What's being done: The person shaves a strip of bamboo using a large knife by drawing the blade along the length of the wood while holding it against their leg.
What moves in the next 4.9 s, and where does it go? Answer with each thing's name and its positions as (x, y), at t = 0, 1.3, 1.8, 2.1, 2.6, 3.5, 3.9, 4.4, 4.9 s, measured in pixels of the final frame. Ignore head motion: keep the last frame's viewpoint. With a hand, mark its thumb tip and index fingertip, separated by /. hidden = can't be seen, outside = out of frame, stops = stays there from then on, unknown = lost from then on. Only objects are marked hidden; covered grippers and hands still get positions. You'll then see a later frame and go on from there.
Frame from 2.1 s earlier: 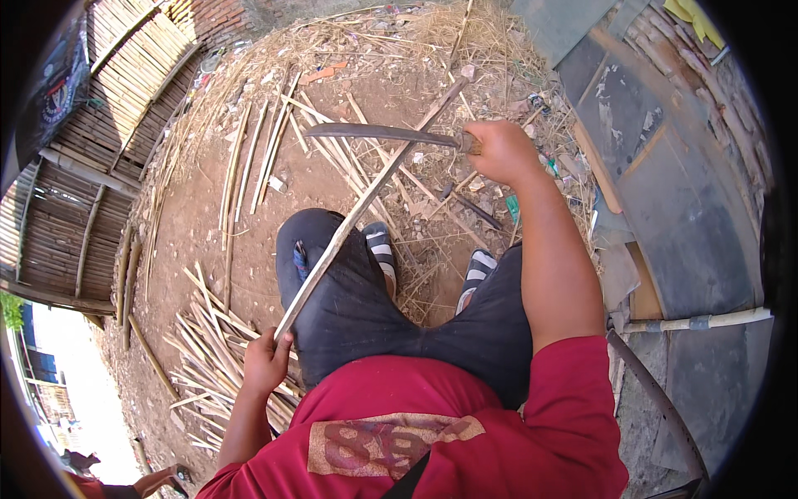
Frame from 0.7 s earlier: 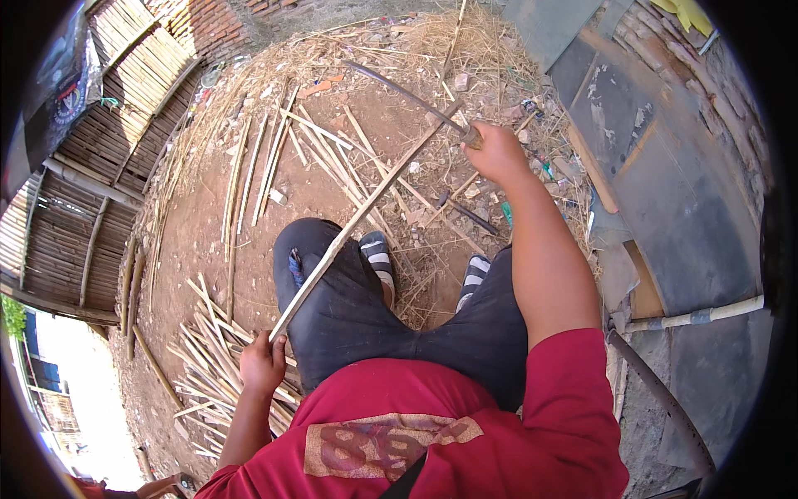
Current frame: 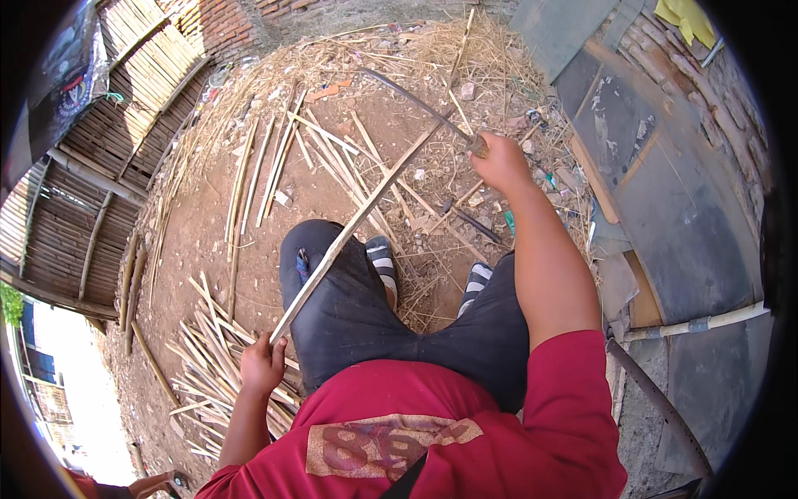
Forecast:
large knife with wooden handle: (430, 110) (392, 132) (378, 189) (405, 121) (387, 142) (395, 124) (397, 117) (399, 115) (385, 145)
right hand: (473, 157)/(475, 141) (456, 161)/(456, 146) (447, 168)/(445, 154) (459, 158)/(462, 145) (456, 161)/(458, 148) (446, 167)/(457, 145) (443, 174)/(455, 164) (442, 161)/(458, 140) (439, 185)/(449, 173)

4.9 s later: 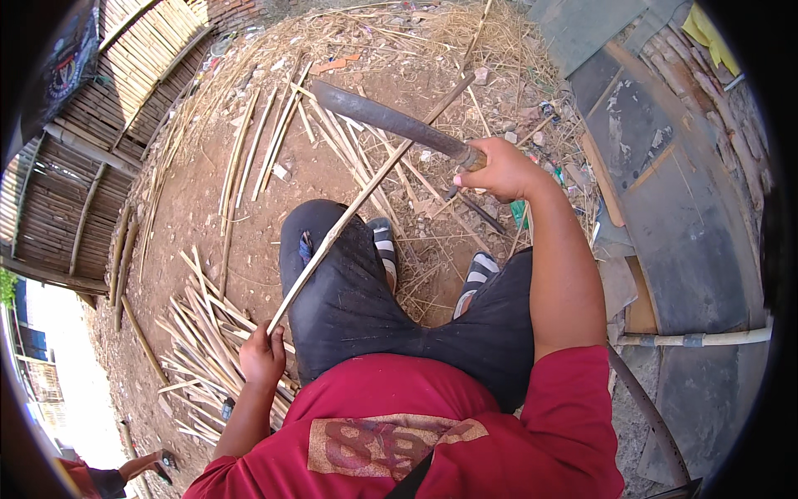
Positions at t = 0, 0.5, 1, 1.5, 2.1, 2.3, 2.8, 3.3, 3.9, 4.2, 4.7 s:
large knife with wooden handle: (405, 126) (435, 107) (399, 130) (356, 172) (373, 140) (381, 136) (384, 138) (427, 85) (396, 116) (387, 134) (407, 109)
long bamboo strip: (363, 196) (362, 202) (358, 203) (355, 198) (361, 187) (366, 186) (363, 174) stops
left hand: (280, 328)/(272, 323) (282, 329)/(274, 326) (282, 329)/(274, 326) (281, 329)/(274, 327) (284, 321)/(271, 311) (283, 316)/(269, 310) (289, 312)/(281, 327) (287, 311)/(277, 325) (290, 315)/(276, 326) (291, 314)/(278, 324) (285, 311)/(276, 325)
right hand: (459, 174)/(471, 163) (459, 178)/(462, 163) (444, 188)/(448, 170) (422, 206)/(426, 188) (427, 197)/(431, 168) (434, 187)/(444, 160) (444, 174)/(447, 155) (462, 143)/(474, 122) (446, 169)/(455, 141) (442, 176)/(448, 151) (447, 168)/(453, 148)

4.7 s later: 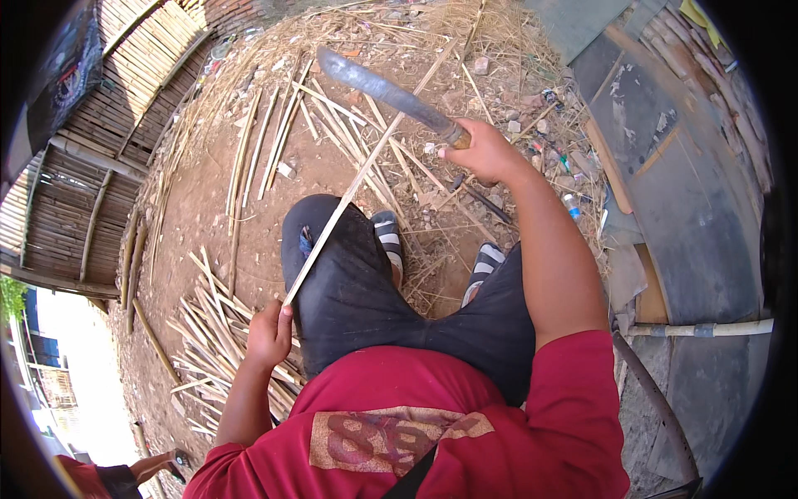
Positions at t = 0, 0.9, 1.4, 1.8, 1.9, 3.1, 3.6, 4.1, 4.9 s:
large knife with wooden handle: (401, 100) (424, 94) (370, 131) (371, 123) (402, 98) (374, 125) (347, 130) (395, 87) (436, 61)
long bamboo strip: (367, 166) (364, 164) (356, 164) (358, 162) (361, 160) (400, 87) (398, 68) (431, 82) (411, 116)
left hand: (288, 306)/(280, 321) (285, 304)/(280, 320) (285, 305)/(282, 322) (285, 305)/(282, 321) (286, 304)/(283, 320) (354, 217)/(322, 227) (368, 186)/(338, 198) (381, 196)/(352, 202) (335, 242)/(310, 259)
right hand: (444, 157)/(450, 137) (451, 156)/(456, 142) (428, 173)/(429, 150) (430, 169)/(432, 147) (437, 162)/(439, 141) (453, 153)/(456, 134) (433, 156)/(437, 133) (456, 149)/(457, 132) (472, 130)/(474, 109)

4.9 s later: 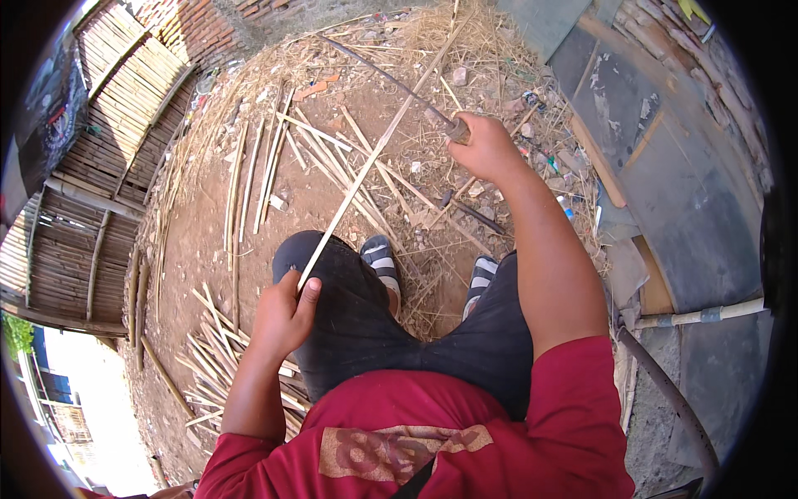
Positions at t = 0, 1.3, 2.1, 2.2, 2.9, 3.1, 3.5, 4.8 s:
large knife with wooden handle: (399, 84) (335, 197) (353, 142) (384, 103) (340, 208) (382, 102) (395, 89) (337, 193)
long bamboo strip: (380, 145) (364, 148) (365, 148) (363, 145) (376, 156) (373, 146) (375, 147) (347, 159)
left hand: (320, 279)/(299, 296) (303, 278)/(296, 297) (306, 279)/(299, 296) (307, 279)/(300, 297) (309, 281)/(300, 297) (310, 281)/(299, 296) (310, 280)/(299, 295) (291, 301)/(287, 320)
right hand: (443, 150)/(444, 127) (416, 185)/(412, 164) (434, 170)/(430, 149) (444, 160)/(441, 141) (422, 195)/(413, 172) (433, 163)/(437, 136) (437, 153)/(441, 134) (424, 193)/(416, 166)

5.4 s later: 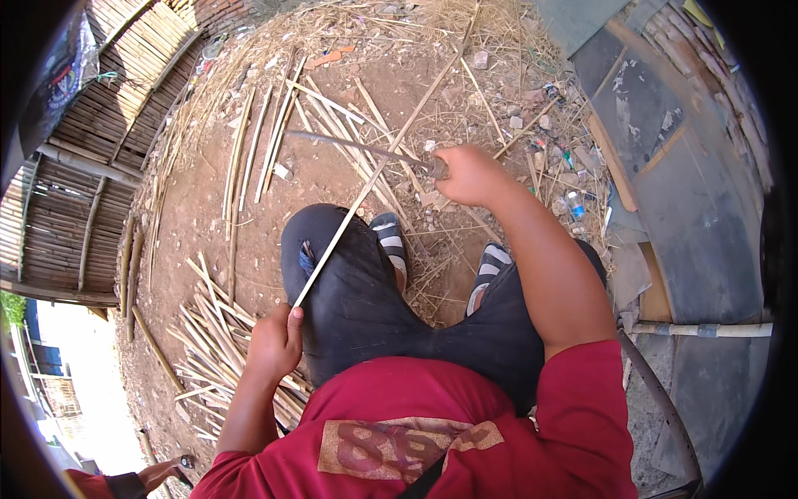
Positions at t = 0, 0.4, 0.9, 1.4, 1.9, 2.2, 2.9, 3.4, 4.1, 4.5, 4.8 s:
large knife with wooden handle: (372, 148) (348, 191) (391, 139) (426, 90) (345, 201) (361, 156) (398, 111) (363, 177) (389, 112) (403, 99) (432, 87)
left hand: (299, 307)/(289, 323) (296, 310)/(287, 323) (299, 302)/(289, 316) (293, 311)/(281, 321) (298, 313)/(286, 321) (296, 313)/(283, 321) (294, 311)/(282, 319) (292, 318)/(281, 324) (284, 319)/(274, 324) stops
right hand: (440, 182)/(434, 166) (432, 191)/(428, 179) (456, 169)/(451, 158) (475, 150)/(474, 134) (431, 190)/(427, 175) (447, 179)/(437, 167) (461, 161)/(456, 135) (452, 178)/(443, 161) (463, 158)/(453, 137) (469, 153)/(463, 137) (484, 144)/(482, 127)

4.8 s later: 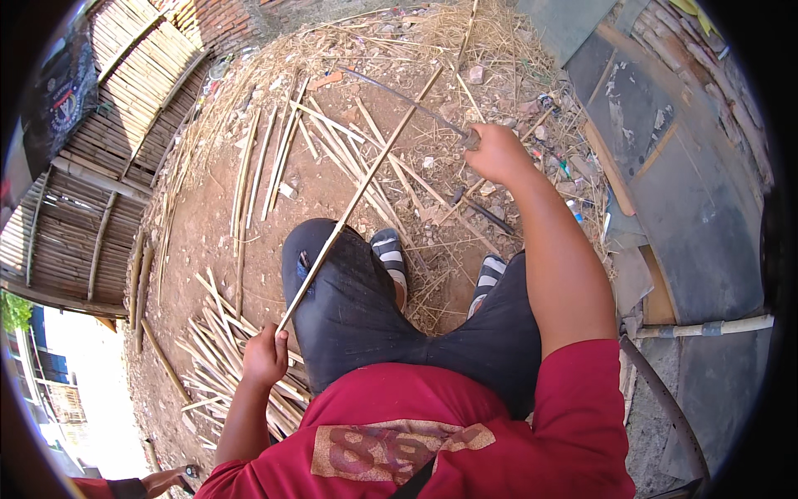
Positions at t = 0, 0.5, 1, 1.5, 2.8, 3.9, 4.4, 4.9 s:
large knife with wooden handle: (415, 105) (434, 78) (363, 176) (415, 119) (429, 102) (534, 82) (541, 91) (534, 94)
long bamboo strip: (359, 192) (361, 192) (362, 203) (362, 199) (350, 219) (217, 301) hidden hidden
left hand: (285, 331)/(276, 336) (283, 335)/(274, 340) (283, 340)/(272, 343) (287, 333)/(277, 336) (272, 342)/(262, 346) (250, 374)/(255, 379) (272, 404)/(254, 418) (287, 357)/(280, 358)
right hand: (468, 156)/(466, 140) (477, 138)/(480, 124) (446, 184)/(436, 168) (472, 171)/(469, 162) (486, 148)/(482, 133) (517, 125)/(527, 130) (518, 123)/(529, 131) (516, 123)/(522, 132)

